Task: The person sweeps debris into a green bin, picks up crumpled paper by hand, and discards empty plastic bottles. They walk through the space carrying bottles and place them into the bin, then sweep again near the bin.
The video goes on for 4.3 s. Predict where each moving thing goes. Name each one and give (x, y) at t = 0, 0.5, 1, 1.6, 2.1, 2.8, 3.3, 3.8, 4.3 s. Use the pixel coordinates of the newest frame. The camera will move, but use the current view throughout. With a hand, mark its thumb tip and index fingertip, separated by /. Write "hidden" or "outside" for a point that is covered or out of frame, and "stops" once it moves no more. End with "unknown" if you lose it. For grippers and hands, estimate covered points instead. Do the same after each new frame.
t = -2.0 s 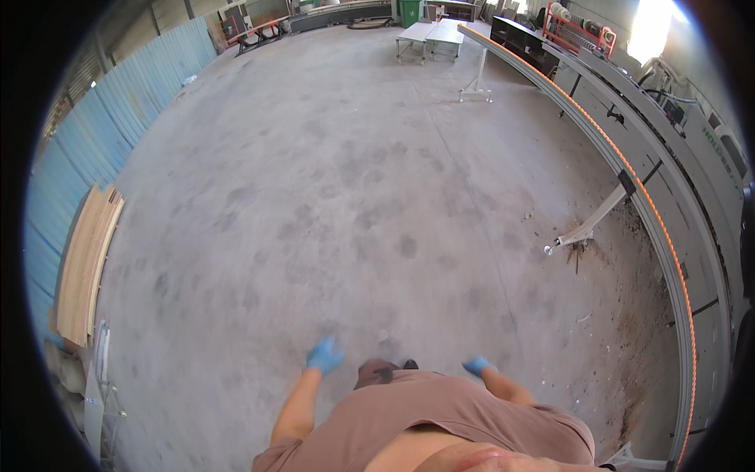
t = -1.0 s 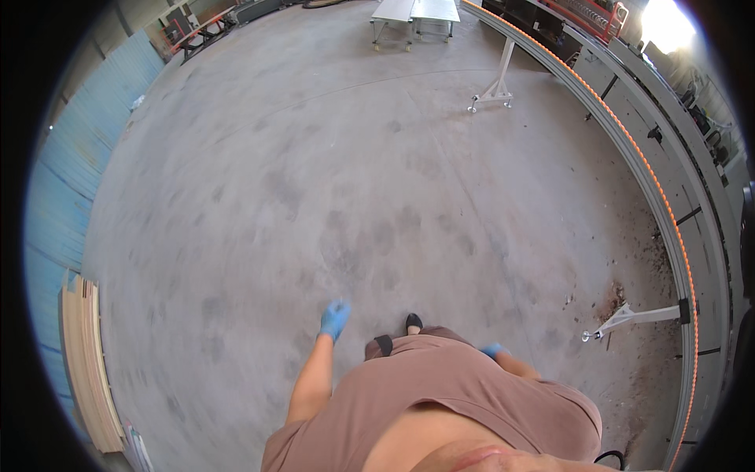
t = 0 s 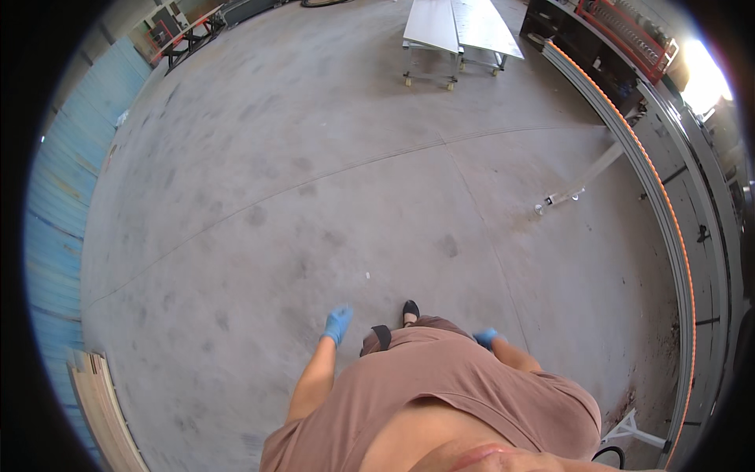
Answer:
left hand: (349, 310)/(350, 313) (306, 239)/(307, 246) (320, 79)/(321, 83) (315, 65)/(315, 71) (342, 17)/(342, 20) outside/(358, 1) outside outside outside
right hand: (469, 339)/(474, 340) (399, 146)/(405, 151) (407, 126)/(411, 135) (381, 43)/(383, 47) (392, 33)/(395, 37) outside/(402, 0) outside outside outside

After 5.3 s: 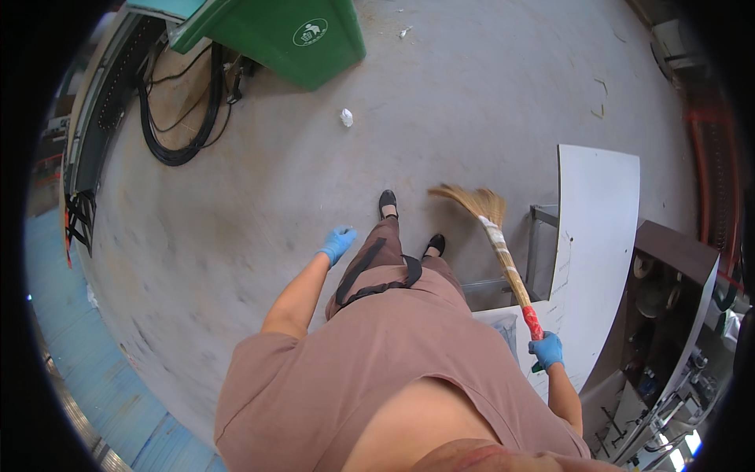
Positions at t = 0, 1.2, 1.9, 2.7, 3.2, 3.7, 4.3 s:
straw broom with red handle tip: (497, 240) outside (425, 81) (421, 39) (462, 89) (481, 126) (483, 135)
crumpled white paper wad: (347, 117) (347, 117) (347, 117) (347, 117) (347, 117) (347, 117) (377, 135)
twisted white paper scrap: (403, 33) (403, 33) (389, 64) (418, 100) stops
left hand: (353, 231)/(353, 233) (368, 125)/(366, 134) (331, 134)/(333, 139) (352, 127)/(352, 134) (346, 134)/(341, 137) (350, 125)/(332, 121) (379, 137)/(376, 141)
right hand: (532, 344)/(537, 343) (448, 9)/(452, 12) (478, 127)/(485, 123) (476, 72)/(471, 63) (503, 149)/(515, 136) (485, 193)/(491, 193) (474, 198)/(477, 201)

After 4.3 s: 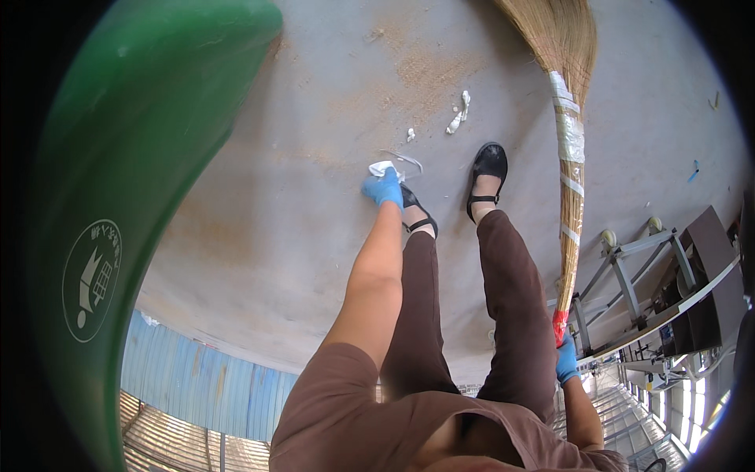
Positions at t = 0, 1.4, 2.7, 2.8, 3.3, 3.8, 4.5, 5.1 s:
straw broom with red handle tip: (570, 136) (554, 136) (550, 126) (556, 124) (614, 171) (592, 301) (578, 360) (561, 407)
crumpled white paper wad: (381, 169) (434, 158) (429, 145) (428, 184) hidden hidden hidden hidden
twisted white paper scrap: (459, 114) (452, 165) (445, 165) (447, 208) hidden hidden hidden hidden
left hand: (387, 168)/(383, 172) (433, 158)/(422, 157) (425, 140)/(418, 134) (422, 174)/(414, 160) unknown
right hand: (544, 344)/(548, 337) (531, 322)/(529, 318) (530, 326)/(546, 311) (535, 334)/(557, 316) (570, 355)/(570, 350) (561, 392)/(566, 376) (534, 420)/(542, 411) (534, 435)/(536, 430)

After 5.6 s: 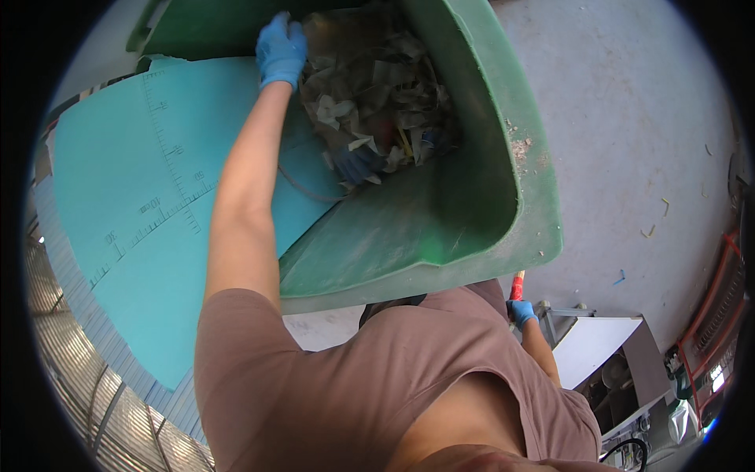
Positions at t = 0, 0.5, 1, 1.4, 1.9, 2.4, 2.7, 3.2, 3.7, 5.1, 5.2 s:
straw broom with red handle tip: (518, 286) (517, 291) (527, 267) (535, 244) (546, 211) (572, 112) (551, 53) (521, 37) hidden hidden hidden
yellow-label energy drink bottle: (342, 35) (372, 91) (383, 166) (383, 164) (359, 169) (346, 157) (364, 189) (381, 191) (402, 195) (389, 205) (388, 204)
red-label iced tea bottle: hidden hidden hidden hidden hidden (327, 90) (296, 134) (301, 177) (335, 231) stops
left hand: (300, 34)/(294, 27) (330, 81)/(335, 86) (403, 112)/(396, 103) (391, 110)/(388, 99) (396, 120)/(399, 101) (292, 86)/(282, 73) (272, 163)/(254, 156) (303, 216)/(283, 213) (372, 264)/(357, 270) (382, 265)/(361, 275) (381, 265)/(359, 275)
right hand: (507, 303)/(507, 307) (505, 303)/(506, 307) (501, 301)/(502, 303) (506, 299)/(506, 300) (548, 282)/(544, 280) (590, 134)/(580, 137) (525, 16)/(519, 33) outside (345, 31)/(342, 34) (386, 86)/(377, 72) (384, 87)/(374, 72)

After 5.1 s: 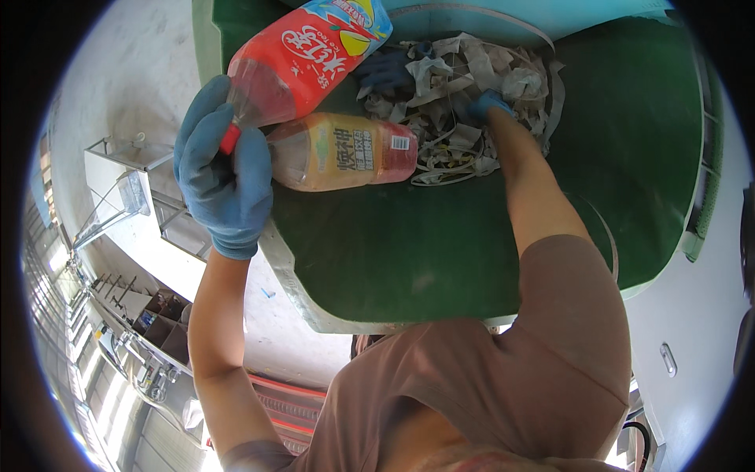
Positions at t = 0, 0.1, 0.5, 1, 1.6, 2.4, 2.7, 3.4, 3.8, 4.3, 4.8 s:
yellow-label energy drink bottle: (342, 152) (344, 150) (347, 145) (347, 148) (347, 127) (315, 117) (310, 129) (179, 157) (246, 198) (247, 208) (255, 205)
red-label iced tea bottle: (309, 57) (309, 55) (314, 49) (309, 47) (218, 79) (168, 46) (185, 49) (220, 204) (226, 218) (225, 229) (237, 227)
clear bottle with white label: hidden hidden hidden (521, 106) (573, 199) (586, 154) (580, 169) (601, 339) (500, 305) (453, 288) (443, 200)
left hand: (247, 134)/(230, 113) (248, 133)/(231, 110) (249, 129)/(234, 105) (265, 104)/(248, 85) (193, 95)/(173, 75) (161, 126)/(138, 112) (163, 124)/(139, 111) (154, 202)/(152, 200) (213, 216)/(210, 221) (214, 231)/(214, 233) (231, 228)/(231, 230)
right hand: (468, 103)/(487, 99) (468, 101)/(487, 96) (473, 103)/(483, 95) (505, 93)/(518, 78) (575, 200)/(579, 168) (588, 179)/(601, 151) (589, 180)/(599, 149) (576, 375)/(600, 337) (494, 321)/(505, 308) (452, 286)/(456, 286) (439, 202)/(450, 204)

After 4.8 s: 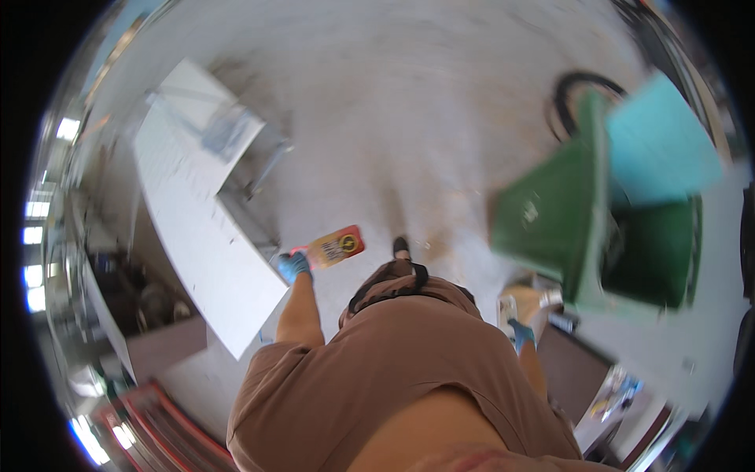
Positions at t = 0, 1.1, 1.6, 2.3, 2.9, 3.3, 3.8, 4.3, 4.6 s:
yellow-label energy drink bottle: (334, 248) (272, 81) (245, 49) (211, 45) (197, 22) (180, 23) (159, 38) (143, 61) (135, 74)
red-label iced tea bottle: (302, 256) (248, 97) (226, 61) (198, 56) (186, 29) (170, 30) (149, 48) (138, 67) (131, 81)
clear bottle with white label: (508, 319) (367, 32) (312, 10) outside outside (174, 24) (150, 46) (129, 73) (121, 91)
left hand: (294, 253)/(292, 255) (244, 102)/(242, 108) (223, 65)/(221, 69) (197, 56)/(195, 59) (188, 28)/(186, 30) (173, 27)/(171, 29) (154, 43)/(150, 47) (136, 70)/(132, 74) (128, 84)/(125, 88)
right hand: (508, 318)/(510, 324) (363, 30)/(372, 33) (350, 29)/(359, 32) outside outside (176, 23)/(175, 26) (150, 45)/(150, 49) (131, 71)/(131, 75) (124, 83)/(125, 87)

